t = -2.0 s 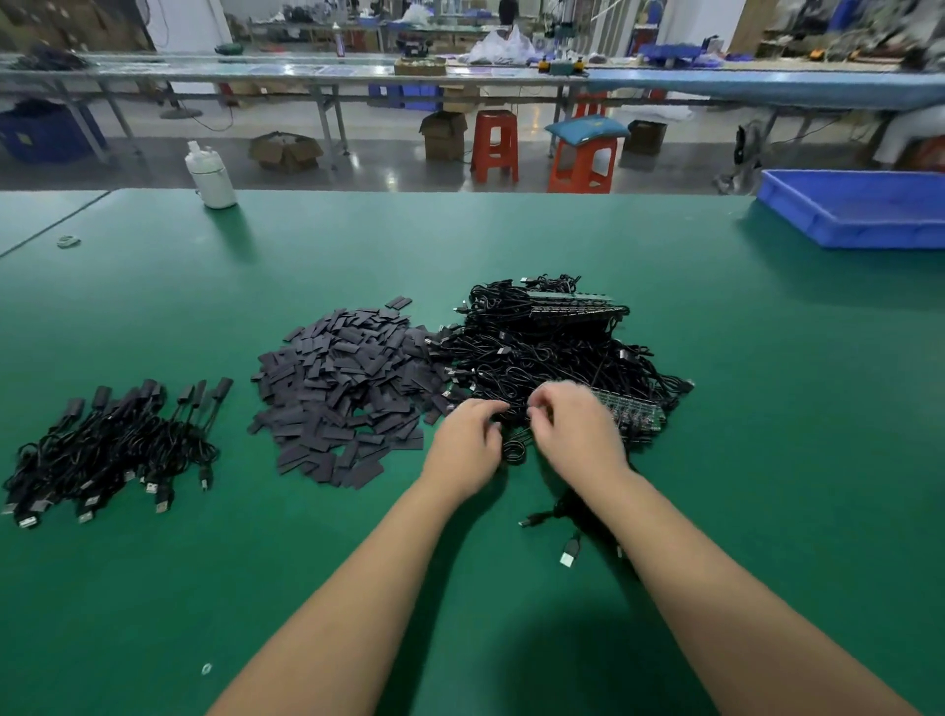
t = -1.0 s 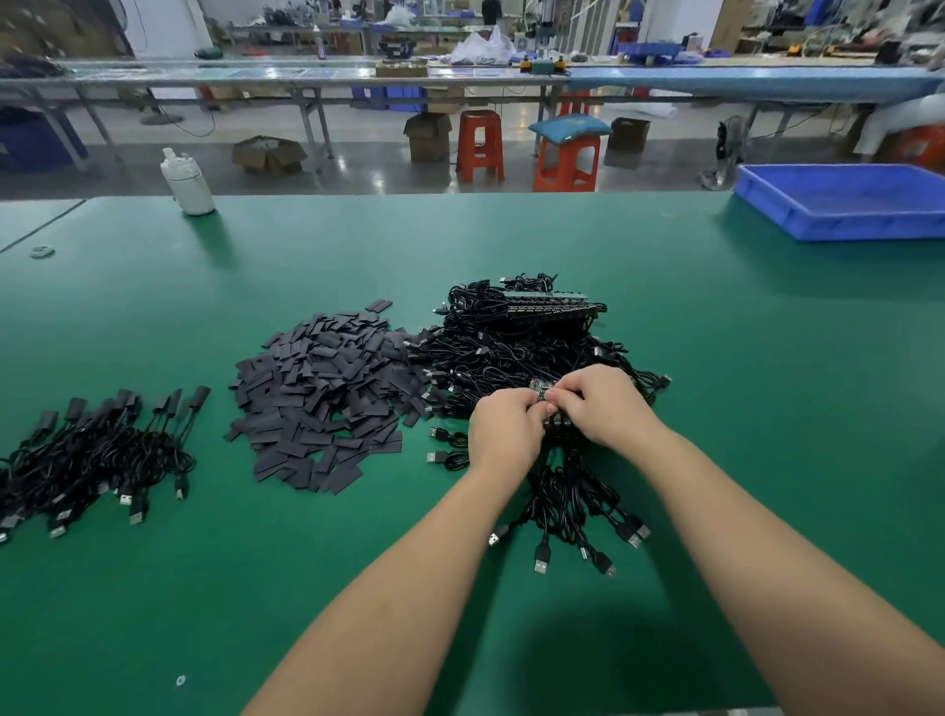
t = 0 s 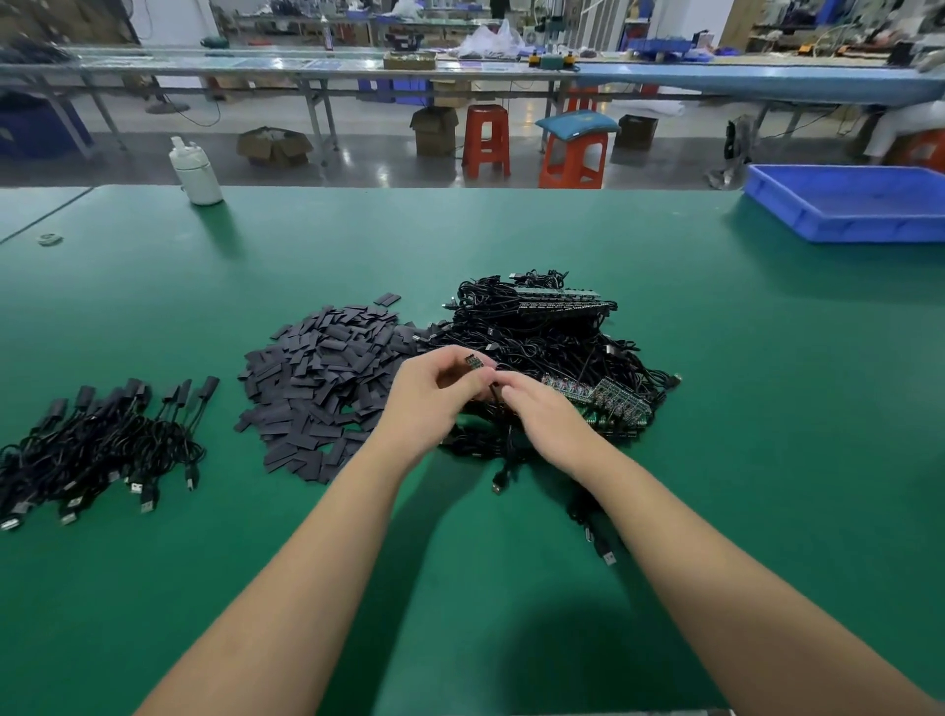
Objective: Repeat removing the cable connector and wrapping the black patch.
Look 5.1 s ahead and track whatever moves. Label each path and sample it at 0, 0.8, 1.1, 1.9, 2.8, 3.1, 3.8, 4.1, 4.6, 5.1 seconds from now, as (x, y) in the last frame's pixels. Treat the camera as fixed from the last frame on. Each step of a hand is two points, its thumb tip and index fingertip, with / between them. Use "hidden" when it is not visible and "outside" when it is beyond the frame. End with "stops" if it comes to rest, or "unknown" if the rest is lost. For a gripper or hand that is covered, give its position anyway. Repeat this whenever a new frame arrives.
black USB cable with small circuit board: (511, 443) (495, 540) (506, 550) (507, 549) (508, 548) (511, 548) (518, 548) stops
flat black sleeve patch: hidden hidden hidden (397, 473) hidden hidden (400, 486) (406, 485) stops
left hand: (491, 371)/(495, 371) (411, 441)/(416, 442) (342, 454)/(330, 441) (403, 474)/(411, 462) (414, 503)/(435, 482) (404, 505)/(423, 479) (400, 487)/(402, 474) (406, 491)/(412, 476) stops
right hand: (500, 389)/(474, 385) (433, 461)/(428, 484) (440, 472)/(432, 491) (437, 474)/(428, 494) (436, 474)/(436, 496) (438, 476)/(434, 494) (436, 489)/(430, 506) (437, 488)/(425, 502) (435, 492)/(426, 509) (438, 491)/(430, 510)

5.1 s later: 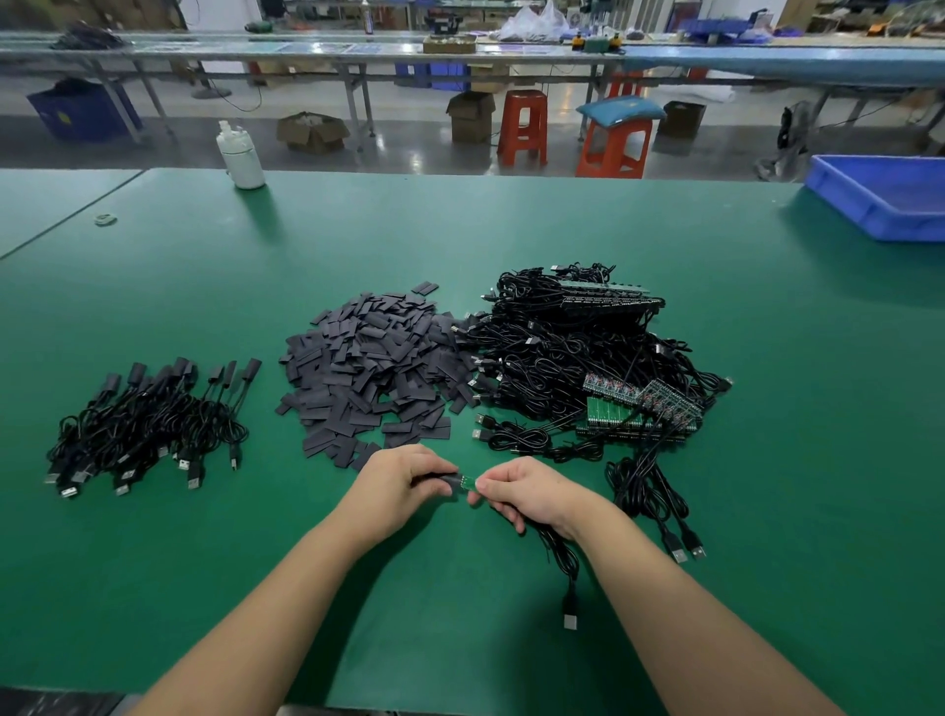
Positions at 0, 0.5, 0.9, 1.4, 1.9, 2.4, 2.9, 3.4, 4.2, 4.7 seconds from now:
flat black sleeve patch: (450, 481) (453, 482) (455, 481) (463, 484) (468, 492) (454, 491) (458, 491) (461, 487) stops
left hand: (451, 483)/(456, 467) (457, 482)/(462, 467) (457, 478)/(464, 463) (469, 485)/(476, 472) (461, 484)/(465, 491) (455, 493)/(464, 478) (459, 491)/(461, 486) stops

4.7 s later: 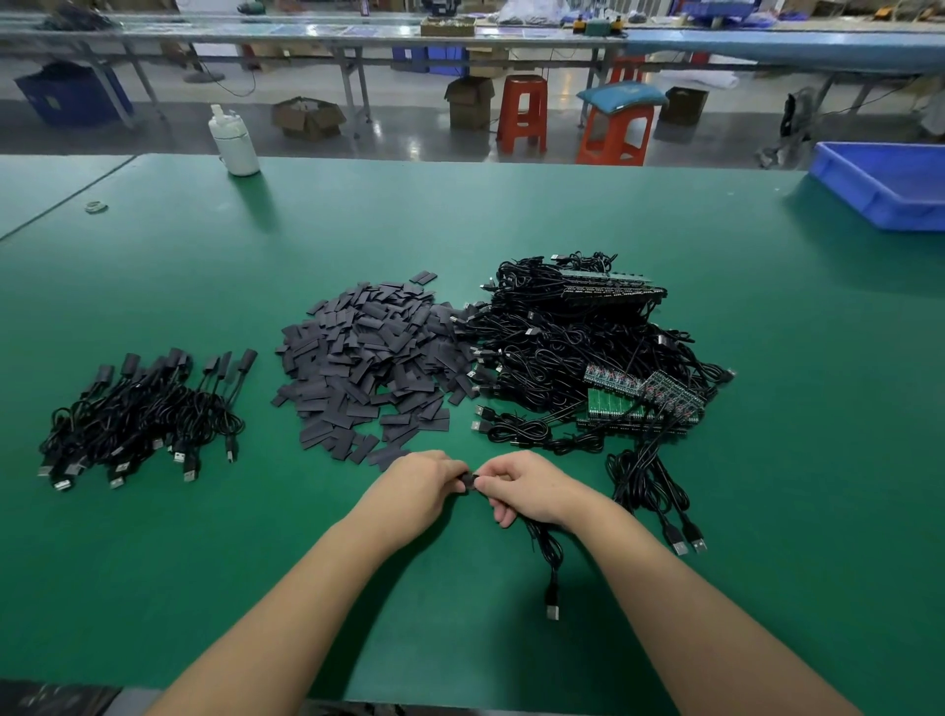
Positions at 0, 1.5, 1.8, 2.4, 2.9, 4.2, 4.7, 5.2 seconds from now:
circuit board strip with attached black cables: (644, 466) (644, 466) (644, 466) (644, 466) (644, 466) (611, 470) (624, 457) (630, 447)
black USB cable with small circuit board: (545, 542) (518, 532) (460, 512) (220, 431) (198, 435) stops
flat black sleeve patch: (468, 480) (471, 436) (410, 415) (224, 348) (222, 366) hidden hidden hidden
black USB cable with small circuit board: hidden hidden hidden hidden hidden hidden (524, 429) (533, 464)
left hand: (462, 476)/(462, 480) (479, 450)/(482, 468) (424, 431)/(439, 444) (218, 358)/(203, 350) (275, 404)/(272, 380) (590, 394)/(582, 421) (531, 354)/(535, 357) (515, 370)/(498, 385)
right hand: (478, 480)/(473, 490) (476, 468)/(465, 474) (485, 452)/(473, 465) (483, 459)/(472, 470) (479, 464)/(471, 474) (598, 377)/(596, 390) (643, 371)/(646, 386) (511, 374)/(492, 393)

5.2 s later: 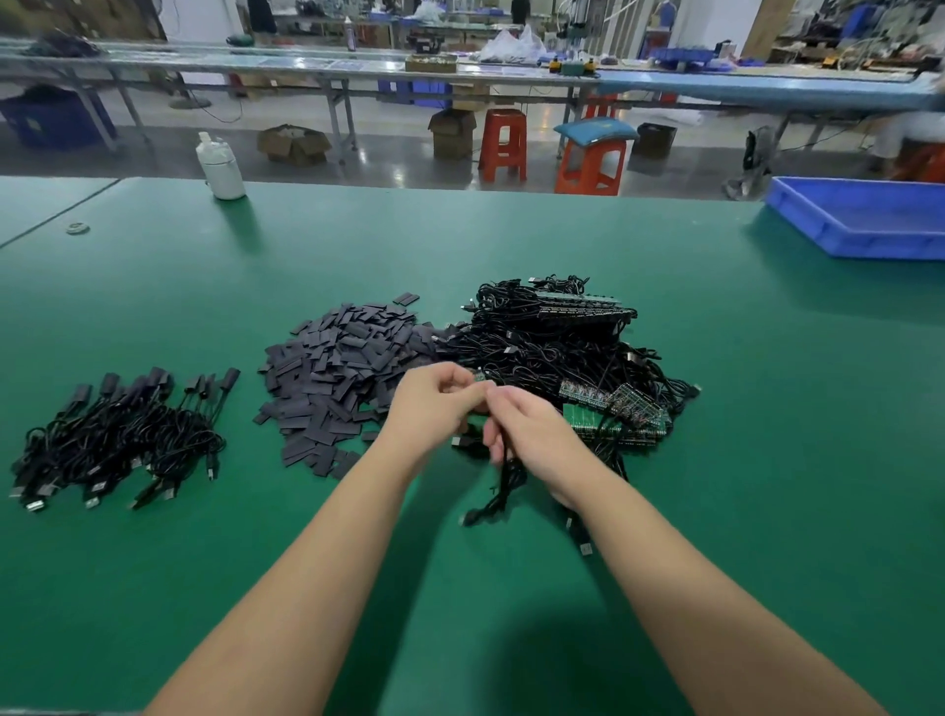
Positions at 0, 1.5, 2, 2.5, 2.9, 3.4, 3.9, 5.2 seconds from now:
black USB cable with small circuit board: (509, 475) (547, 550) (548, 551) stops
flat black sleeve patch: hidden hidden (364, 455) (432, 449) (436, 479) (447, 468) (449, 470) (458, 477)
left hand: (491, 385)/(476, 399) (357, 456)/(355, 451) (361, 449)/(371, 447) (424, 447)/(444, 441) (440, 478)/(441, 460) (442, 468)/(451, 459) (442, 471)/(452, 458) (456, 473)/(468, 465)
right hand: (488, 389)/(470, 408) (476, 473)/(467, 470) (479, 473)/(468, 471) (478, 475)/(467, 471) (480, 477)/(468, 474) (480, 474)/(469, 482) stops

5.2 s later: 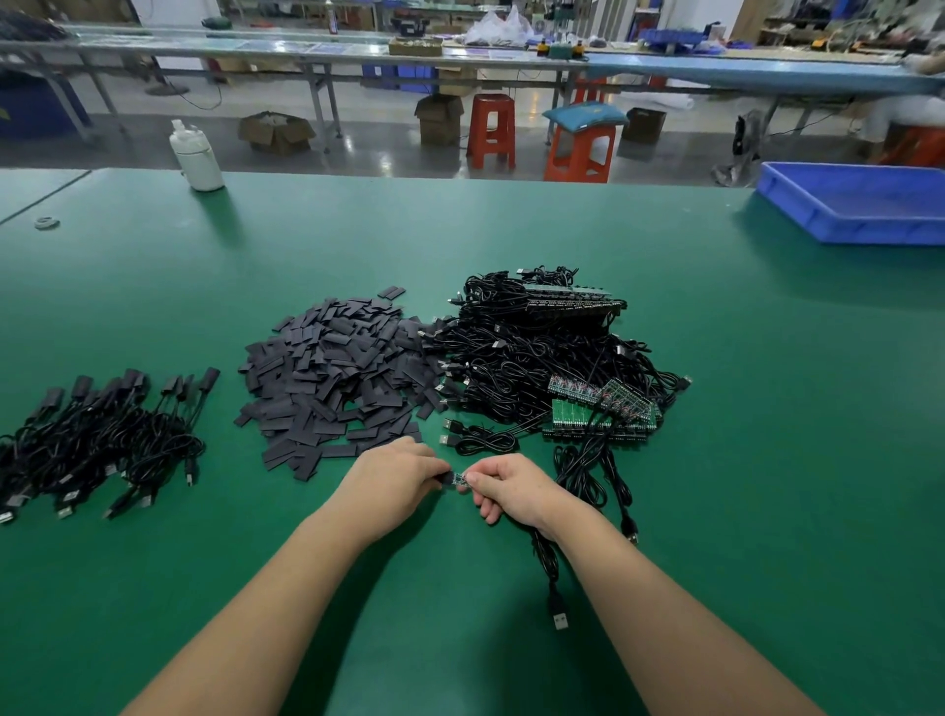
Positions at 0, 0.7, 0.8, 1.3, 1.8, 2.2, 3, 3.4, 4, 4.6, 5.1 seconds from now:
black USB cable with small circuit board: (545, 554) (544, 553) (545, 554) (536, 551) (541, 549) (538, 549) (526, 546) (515, 539) (374, 544) (180, 474) (139, 474)
flat black sleeve patch: (446, 477) (458, 482) (458, 482) (454, 477) (459, 477) (463, 475) (461, 476) (453, 445) (358, 427) (190, 362) (188, 392)
left hand: (444, 473)/(456, 464) (459, 478)/(468, 470) (459, 482)/(470, 472) (452, 476)/(460, 467) (455, 474)/(465, 465) (462, 475)/(473, 467) (447, 480)/(458, 469) (463, 457)/(451, 446) (360, 449)/(372, 458) (215, 431)/(202, 379) (199, 465)/(200, 417)
right hand: (469, 475)/(460, 488) (468, 481)/(457, 470) (469, 482)/(457, 470) (465, 475)/(457, 487) (470, 475)/(459, 484) (472, 474)/(459, 488) (472, 476)/(461, 481) (481, 465)/(468, 466) (467, 460)/(458, 468) stops

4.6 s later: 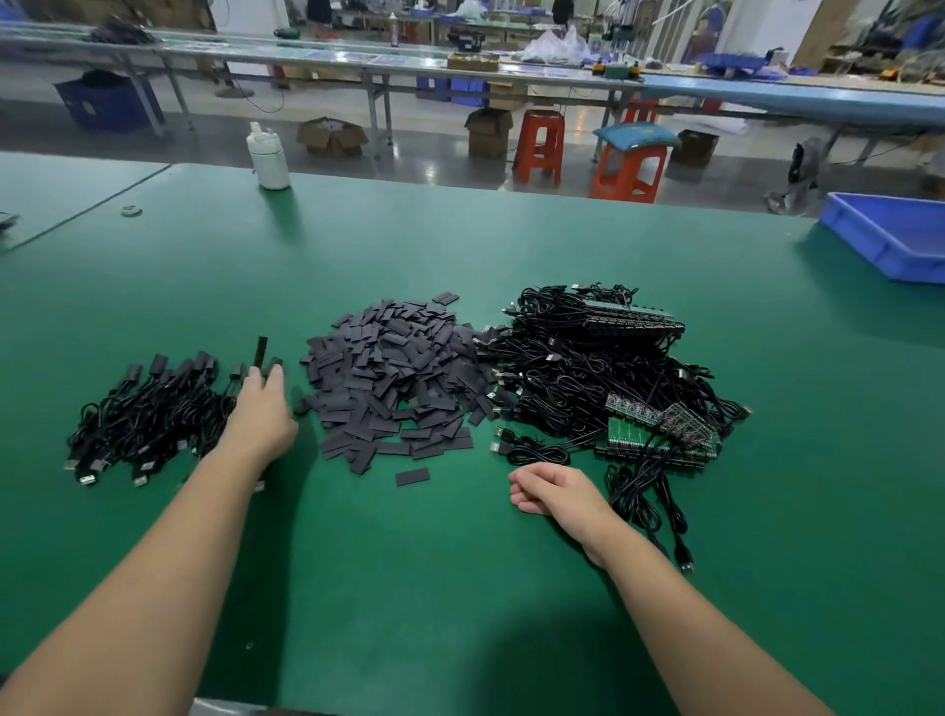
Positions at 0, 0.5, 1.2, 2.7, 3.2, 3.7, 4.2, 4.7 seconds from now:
circuit board strip with attached black cables: (639, 478) (639, 478) (639, 478) (622, 506) (661, 481) (682, 478) stops
black USB cable with small circuit board: (254, 455) (217, 451) (213, 433) (254, 428) stops
flat black sleeve patch: (261, 350) (257, 378) (266, 378) (281, 374) stops
black USB cable with small circuit board: hidden hidden hidden hidden (550, 460) (557, 513) (546, 533) (553, 545)
left hand: (278, 418)/(270, 366) (261, 449)/(264, 402) (249, 436)/(273, 401) (618, 421)/(605, 444) (515, 391)/(521, 397) (551, 421)/(537, 427) (468, 446)/(464, 449) (419, 488)/(411, 483)
right hand: (516, 474)/(506, 481) (517, 478)/(507, 482) (518, 481)/(508, 484) (625, 413)/(622, 423) (675, 395)/(668, 401) (567, 393)/(531, 425) (502, 467)/(490, 481) (501, 484)/(491, 501)

